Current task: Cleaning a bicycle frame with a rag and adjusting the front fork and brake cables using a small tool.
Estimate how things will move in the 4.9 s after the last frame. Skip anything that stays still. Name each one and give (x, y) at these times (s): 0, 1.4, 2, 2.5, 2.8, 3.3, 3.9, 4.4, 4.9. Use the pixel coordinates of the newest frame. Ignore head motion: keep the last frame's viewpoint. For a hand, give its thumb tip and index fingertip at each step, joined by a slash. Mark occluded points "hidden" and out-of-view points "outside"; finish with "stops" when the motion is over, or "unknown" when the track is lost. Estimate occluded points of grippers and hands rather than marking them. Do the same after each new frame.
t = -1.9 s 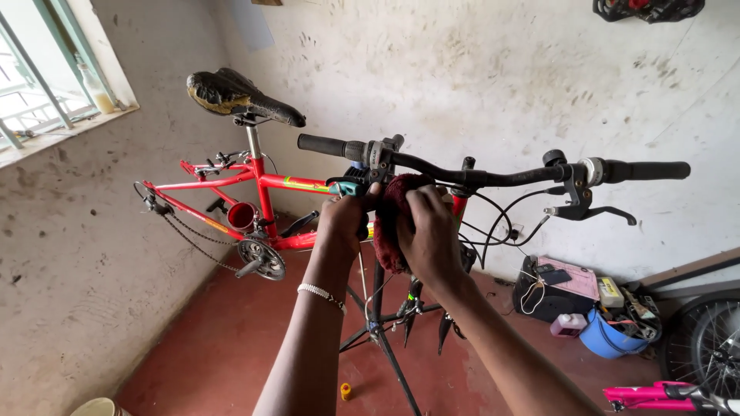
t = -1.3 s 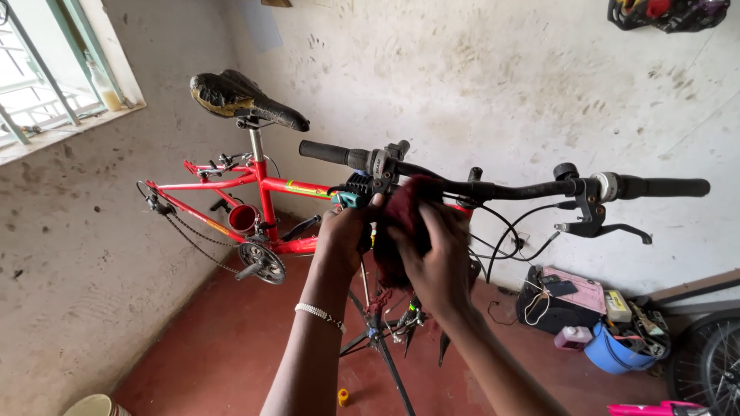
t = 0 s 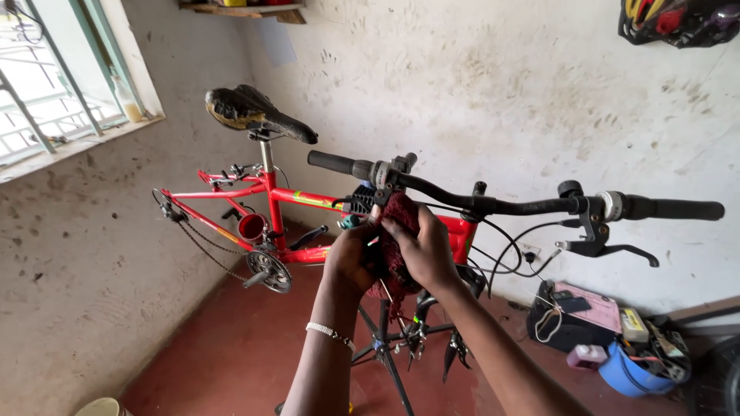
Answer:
maroon rag: (397, 243) (732, 138) (507, 195) stops
teal-handled T wrench: (349, 222) (358, 211) (360, 212) (360, 214) (360, 214) (363, 218) (354, 218) stops
black brake cable with metal end: hidden hidden hidden (473, 242) (483, 246) (479, 226) (492, 229) (476, 224) (473, 230)
right hand: (381, 217)/(396, 215) (714, 88)/outside (447, 222)/(447, 206) (416, 225)/(412, 240) (422, 224)/(416, 235) (426, 216)/(421, 225) (438, 228)/(438, 223) (420, 219)/(417, 213) (420, 215)/(416, 211)

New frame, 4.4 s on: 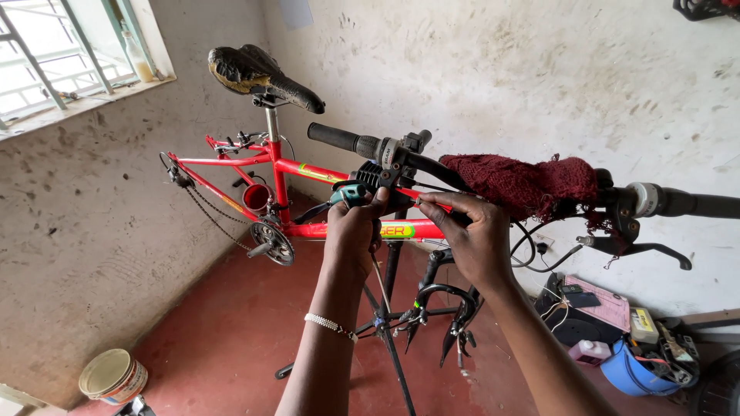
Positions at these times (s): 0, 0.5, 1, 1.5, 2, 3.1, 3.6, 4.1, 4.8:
black brake cable with metal end: (482, 215) (479, 221) (476, 233) (466, 263) (441, 266) (465, 265) (481, 262) (470, 275) (473, 267)
right hand: (420, 205)/(417, 198) (420, 201)/(417, 196) (414, 207)/(416, 196) (418, 200)/(418, 204) (422, 188)/(422, 227) (422, 191)/(419, 218) (419, 198)/(420, 205) (417, 194)/(418, 220) (416, 204)/(418, 207)

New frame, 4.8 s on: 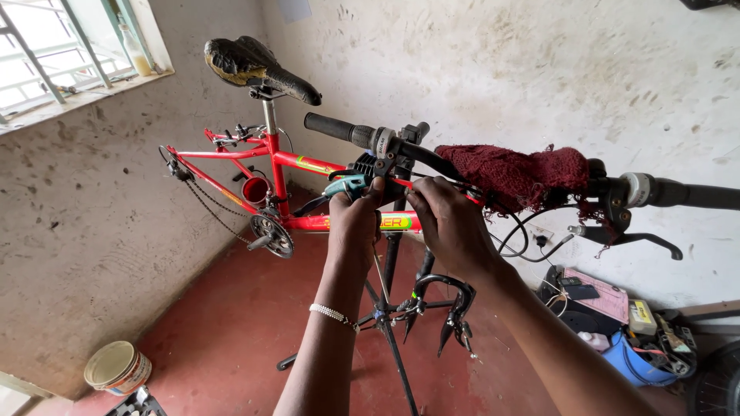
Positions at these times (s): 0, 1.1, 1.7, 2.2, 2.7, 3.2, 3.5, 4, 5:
black brake cable with metal end: (465, 257) (452, 268) (448, 268) (440, 267) (462, 260) (439, 262) (449, 271) (443, 266) (459, 270)
left hand: (381, 179)/(379, 196) (382, 180)/(383, 194) (382, 178)/(381, 195) (382, 179)/(378, 195) (383, 176)/(381, 186) (391, 169)/(388, 184) (388, 174)/(387, 185) (385, 177)/(382, 191) (390, 173)/(385, 190)

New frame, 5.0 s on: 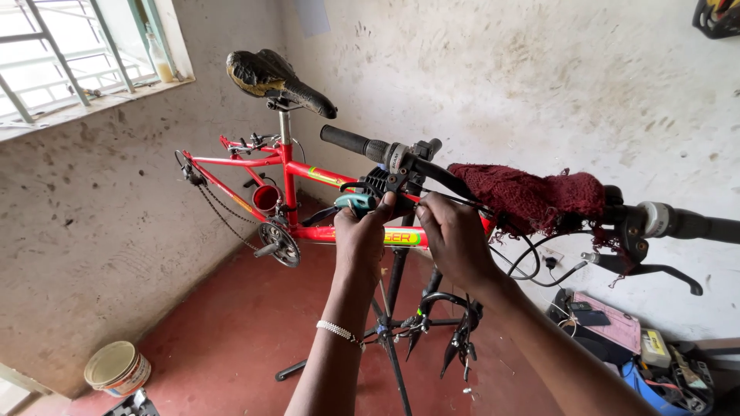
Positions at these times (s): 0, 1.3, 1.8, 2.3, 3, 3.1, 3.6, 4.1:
teal-handled T wrench: (355, 202) (317, 171) (322, 174) (308, 179) (299, 181) (309, 186) (318, 185) (306, 191)
black bicycle handlebar: (509, 205) (523, 202) stops
black brake cable with metal end: (468, 289) (493, 286) (504, 306) (509, 316) stops
left hand: (404, 188)/(398, 205) (358, 211)/(337, 129) (359, 204)/(341, 150) (359, 226)/(335, 148) (361, 220)/(332, 153) (369, 239)/(333, 150) (366, 186)/(338, 156) (340, 171)/(335, 149)
right hand: (422, 208)/(420, 215) (464, 235)/(451, 236) (459, 235)/(457, 244) (466, 222)/(469, 229) (470, 218)/(472, 222) (468, 215)/(471, 220) (464, 233)/(463, 237) (466, 231)/(466, 241)

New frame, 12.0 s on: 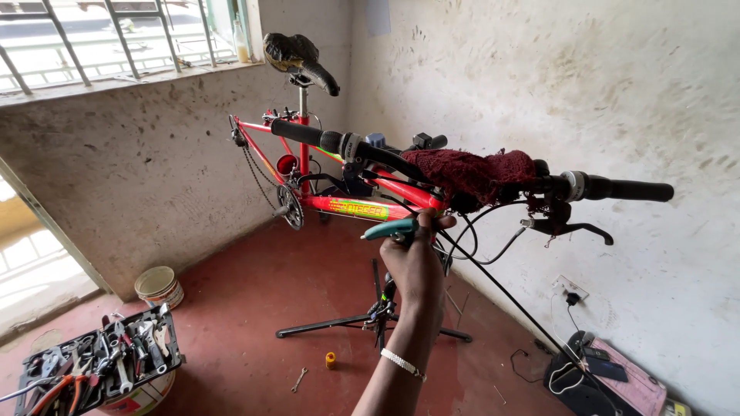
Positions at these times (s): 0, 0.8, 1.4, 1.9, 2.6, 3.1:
teal-handled T wrench: (391, 229) (417, 268) (393, 261) (374, 242) (328, 262) (344, 274)
black bicycle handlebar: (462, 180) (462, 180) (462, 180) (452, 196) (431, 197) (436, 192)
black brake cable with metal end: (491, 277) (457, 286) (440, 286) (425, 294) (392, 298) (394, 314)
left hand: (425, 212)/(436, 207) (460, 271)/(467, 272) (434, 257)/(441, 259) (406, 231)/(419, 229) (351, 248)/(375, 250) (380, 260)/(387, 276)
right hand: (575, 394)/(562, 388) (509, 346)/(492, 332) (465, 337)/(446, 351) unknown

